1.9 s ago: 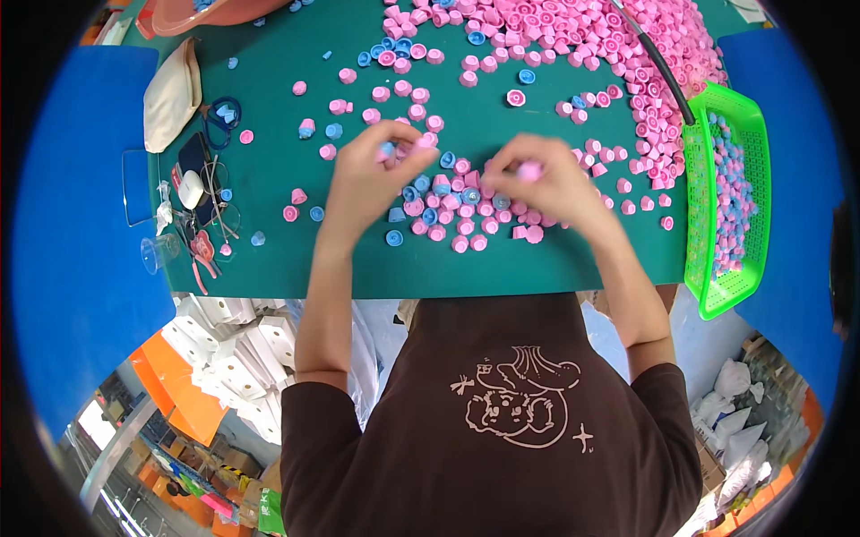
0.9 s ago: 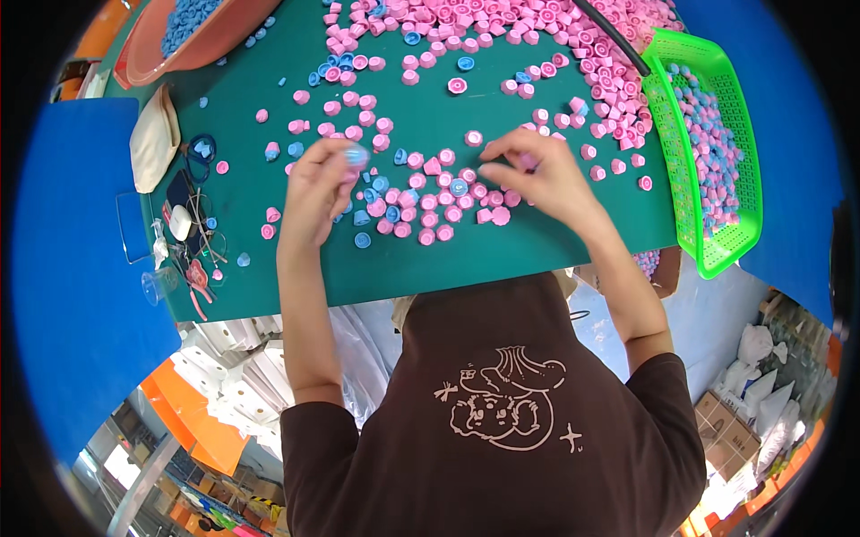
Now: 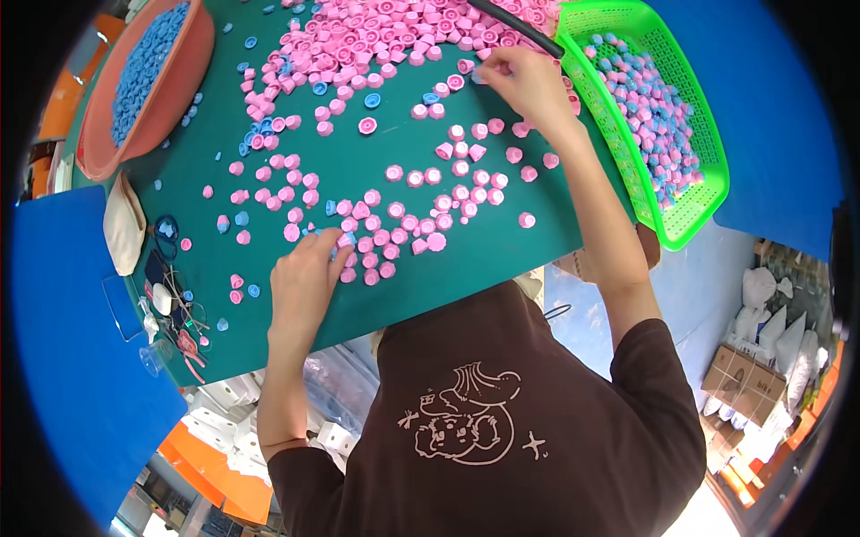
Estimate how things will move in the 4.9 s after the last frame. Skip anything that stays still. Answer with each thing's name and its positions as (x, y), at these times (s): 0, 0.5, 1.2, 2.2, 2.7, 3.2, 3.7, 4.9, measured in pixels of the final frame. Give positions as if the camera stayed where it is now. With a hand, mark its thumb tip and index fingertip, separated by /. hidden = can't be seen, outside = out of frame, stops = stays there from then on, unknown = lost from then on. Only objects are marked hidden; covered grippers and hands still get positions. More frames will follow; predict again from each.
handful of pink-and-blue toy pieces: (336, 244) (358, 83) hidden hidden hidden hidden hidden hidden
left hand: (347, 248)/(335, 237) (386, 52)/(391, 57) (532, 224)/(530, 190) (396, 179)/(358, 124) (389, 58)/(363, 36) (367, 164)/(328, 114) (384, 218)/(332, 159) (375, 158)/(334, 107)
right hand: (482, 73)/(489, 58) (501, 93)/(508, 71) (653, 165)/(660, 142) (438, 149)/(435, 100) (452, 89)/(467, 51) (377, 135)/(361, 88) (427, 186)/(419, 117) (412, 102)/(411, 52)

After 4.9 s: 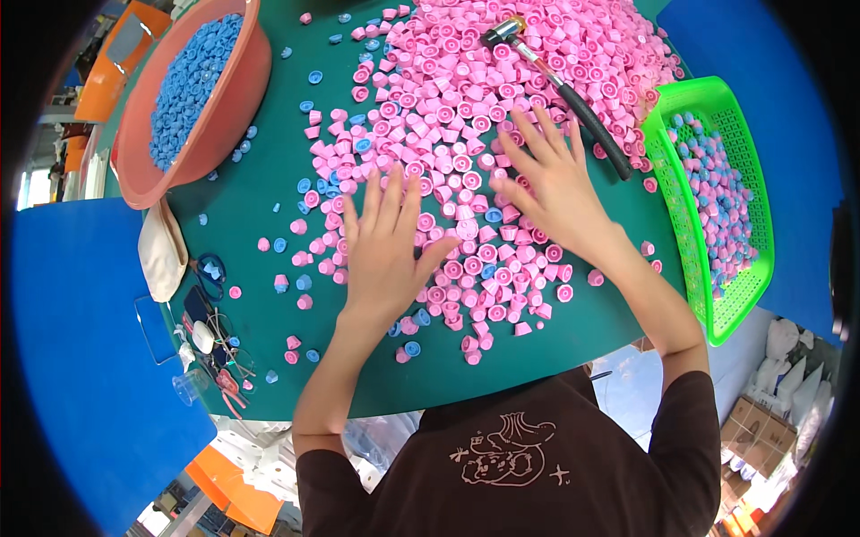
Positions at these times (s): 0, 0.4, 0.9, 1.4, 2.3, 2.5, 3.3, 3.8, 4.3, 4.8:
left hand: (453, 240)/(412, 178) (470, 241)/(449, 181) (447, 235)/(415, 181) (422, 235)/(391, 177) (399, 256)/(378, 208) (389, 256)/(366, 213) (431, 302)/(414, 254) (458, 349)/(450, 300) (473, 365)/(461, 318) (490, 365)/(487, 320)
right hand: (497, 183)/(499, 125) (509, 224)/(504, 173) (471, 180)/(465, 134) (454, 185)/(447, 147) (457, 229)/(443, 188) (438, 229)/(420, 184) (465, 231)/(454, 191) (485, 273)/(465, 233) (516, 319)/(501, 278) (519, 304)/(510, 260)

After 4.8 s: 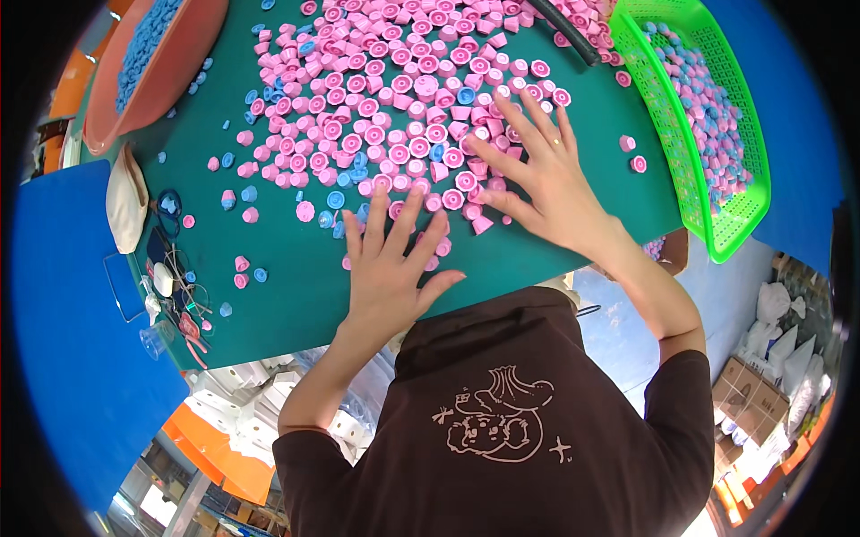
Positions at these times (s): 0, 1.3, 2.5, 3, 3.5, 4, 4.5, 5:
pink plastic cup piece: hidden hidden hidden hidden (434, 264) (434, 264) (396, 273) (400, 274)
left hand: (457, 277)/(449, 220) (456, 164)/(436, 110) (427, 268)/(413, 222) (450, 288)/(439, 239) unknown
right hand: (484, 199)/(469, 147) (488, 161)/(479, 116) (516, 198)/(506, 148) (518, 252)/(506, 205) (489, 238)/(471, 184) (499, 239)/(484, 185) (508, 234)/(493, 202) (498, 211)/(483, 174)

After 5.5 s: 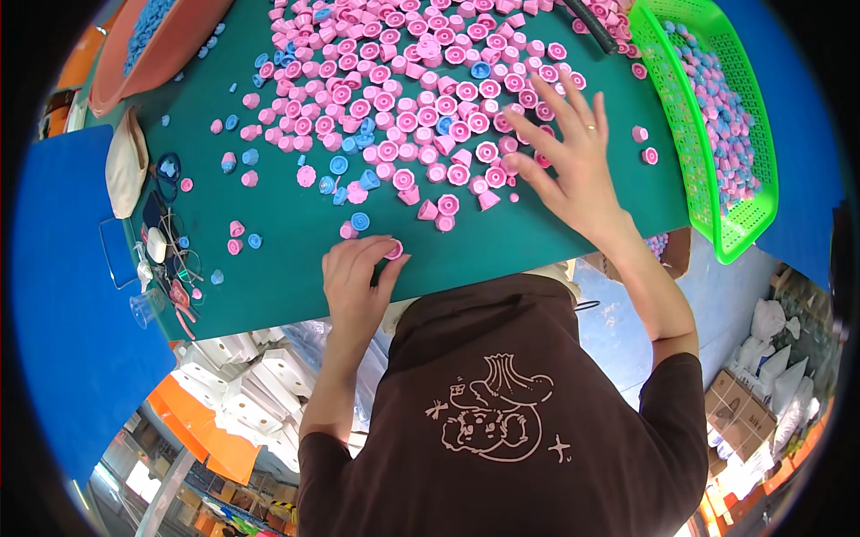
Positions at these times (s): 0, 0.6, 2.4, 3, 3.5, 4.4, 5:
handful of blue plastic caps: hidden hidden hidden hidden hidden (166, 44) (215, 4)
left hand: (404, 260)/(393, 248) (419, 235)/(410, 197) outside outside (204, 248)/(198, 214) (169, 28)/(162, 42) (179, 5)/(198, 10)
right hand: (509, 158)/(499, 116) (472, 251)/(449, 205) (487, 169)/(471, 146) (405, 188)/(392, 176) (337, 192)/(309, 157) outside (173, 1)/outside

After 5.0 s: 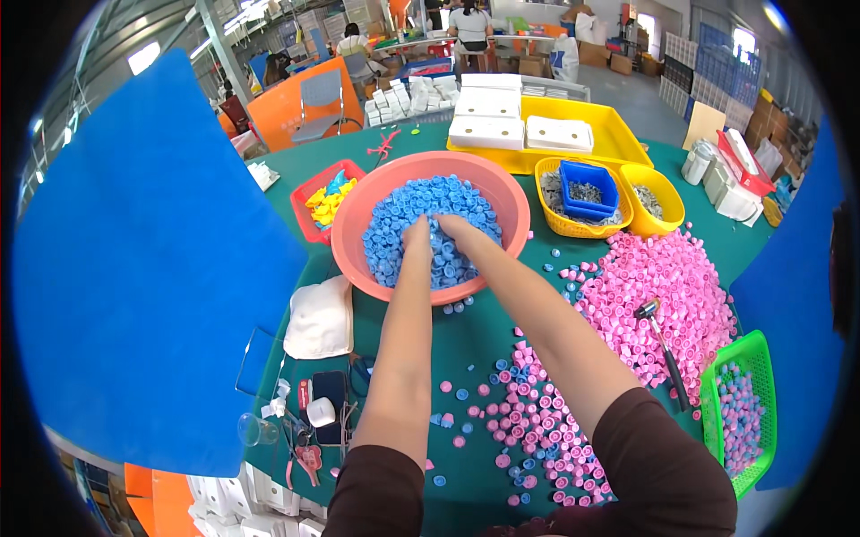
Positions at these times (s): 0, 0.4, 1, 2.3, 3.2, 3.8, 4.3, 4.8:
handful of blue plastic caps: (437, 239) (437, 237) (461, 379) (462, 394) hidden hidden hidden hidden
handful of blue plastic caps: hidden hidden hidden (432, 265) (472, 386) (466, 391) stops
left hand: (408, 208)/(414, 223) (413, 204)/(423, 209) (443, 356)/(448, 345) (418, 218)/(429, 229) (438, 366)/(441, 345) (451, 435)/(446, 427) (466, 429)/(463, 419) (477, 478)/(472, 474)
right hand: (417, 209)/(425, 219) (438, 204)/(432, 209) (467, 346)/(459, 337) (414, 232)/(419, 242) (487, 339)/(459, 344) (695, 417)/(693, 406) (691, 418)/(691, 408) (676, 386)/(683, 369)

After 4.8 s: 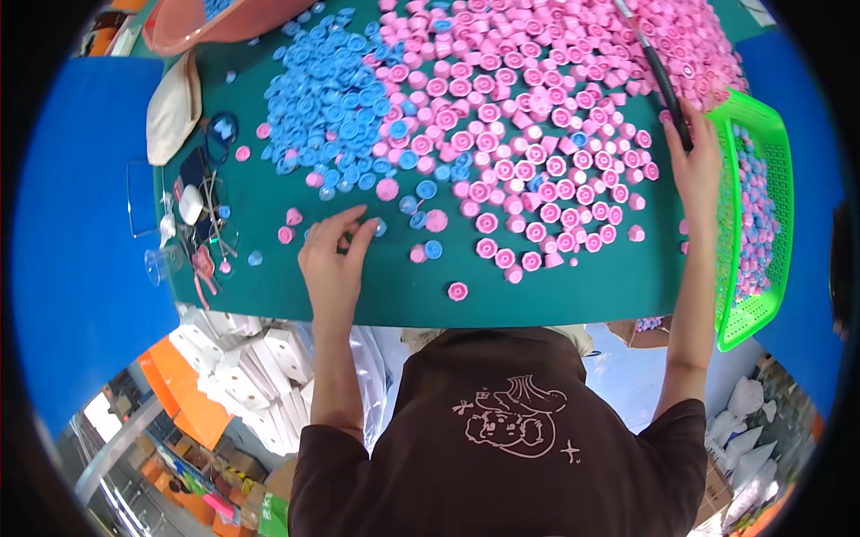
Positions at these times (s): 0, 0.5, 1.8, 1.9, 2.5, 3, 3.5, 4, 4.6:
small mallet with black handle: (650, 54) (713, 80) (565, 264) (566, 268) (536, 275) (601, 256) (572, 288) (536, 289) (581, 267)
blue plastic cap: (378, 227) (388, 226) (486, 224) stops
blue plastic cap: (408, 204) (408, 204) (408, 204) (408, 204) (408, 204) (408, 203) (486, 244) stops
left hand: (375, 227)/(368, 222) (394, 238)/(381, 218) (489, 238)/(483, 210) (478, 240)/(471, 209) (351, 232)/(342, 222) (416, 213)/(409, 195) (486, 253)/(480, 235) (429, 237)/(422, 222) (380, 206)/(371, 197)
right hand: (672, 122)/(682, 103) (714, 145)/(705, 133) (594, 300)/(596, 263) (591, 302)/(594, 262) (585, 303)/(580, 265) (615, 295)/(612, 263) (593, 319)/(599, 280) (584, 320)/(580, 285) (602, 299)/(610, 258)

